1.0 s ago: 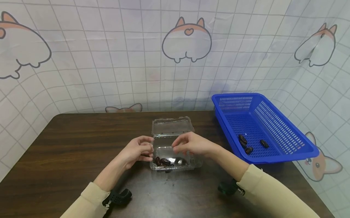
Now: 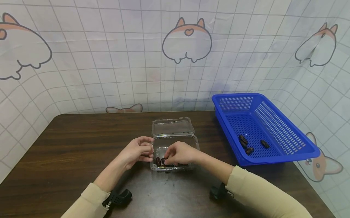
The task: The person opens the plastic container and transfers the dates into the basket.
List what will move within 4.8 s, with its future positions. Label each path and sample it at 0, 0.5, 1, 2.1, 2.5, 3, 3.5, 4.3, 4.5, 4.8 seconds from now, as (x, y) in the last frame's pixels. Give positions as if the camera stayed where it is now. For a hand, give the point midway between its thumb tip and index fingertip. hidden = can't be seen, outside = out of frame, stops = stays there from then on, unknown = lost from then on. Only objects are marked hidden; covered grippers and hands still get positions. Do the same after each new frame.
dark brown date: (164, 161) (164, 161) (165, 159) (168, 150) (172, 146) (178, 142) (186, 136) (206, 129) (214, 126) (225, 124)
right hand: (165, 159) (166, 159) (167, 157) (168, 149) (172, 146) (177, 140) (185, 135) (205, 127) (212, 124) (223, 123)

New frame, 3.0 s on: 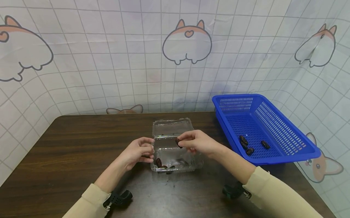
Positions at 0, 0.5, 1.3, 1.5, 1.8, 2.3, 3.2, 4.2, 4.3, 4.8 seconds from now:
dark brown date: (178, 142) (186, 137) (207, 129) (214, 127) (225, 125) (242, 128) (242, 132) hidden hidden hidden
right hand: (178, 141) (185, 136) (206, 128) (213, 125) (223, 124) (241, 126) (239, 130) (241, 129) (239, 128) (220, 126)

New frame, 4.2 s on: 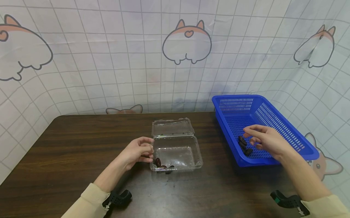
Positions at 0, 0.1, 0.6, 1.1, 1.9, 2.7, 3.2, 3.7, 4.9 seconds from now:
right hand: (241, 129) (238, 128) (220, 126) (197, 134) (176, 147) (168, 161) (169, 164) (168, 165) (167, 160)

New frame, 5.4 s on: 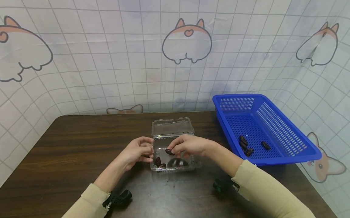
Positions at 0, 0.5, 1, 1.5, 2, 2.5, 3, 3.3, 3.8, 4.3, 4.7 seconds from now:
dark brown date: (170, 152) (177, 144) (184, 139) (194, 133) (204, 130) (215, 126) (230, 123) (237, 124) (244, 127) hidden hidden
right hand: (170, 150) (176, 142) (183, 138) (193, 133) (203, 129) (213, 124) (228, 121) (235, 122) (242, 126) (241, 127) (228, 123)

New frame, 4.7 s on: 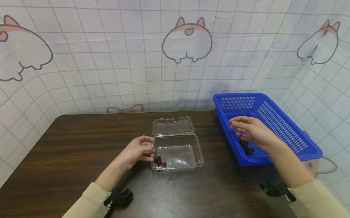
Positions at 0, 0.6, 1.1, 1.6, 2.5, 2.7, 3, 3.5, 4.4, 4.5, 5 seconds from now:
dark brown date: (159, 160) (159, 160) (159, 160) (159, 160) (159, 160) (158, 160) (158, 160) (158, 160) (162, 153) (163, 152) (170, 146)
right hand: (228, 122) (199, 124) (184, 134) (169, 146) (160, 157) (160, 158) (160, 158) (159, 159) (161, 151) (162, 150) (170, 143)

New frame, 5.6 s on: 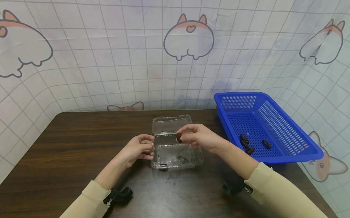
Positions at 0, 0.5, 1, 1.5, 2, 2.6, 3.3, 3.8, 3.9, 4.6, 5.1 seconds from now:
dark brown date: (179, 137) (191, 131) (206, 125) (228, 122) (244, 127) hidden hidden hidden hidden hidden hidden
right hand: (179, 134) (190, 128) (205, 122) (225, 120) (240, 126) (245, 127) (209, 126) (182, 142) (178, 144) (166, 154) (164, 159)

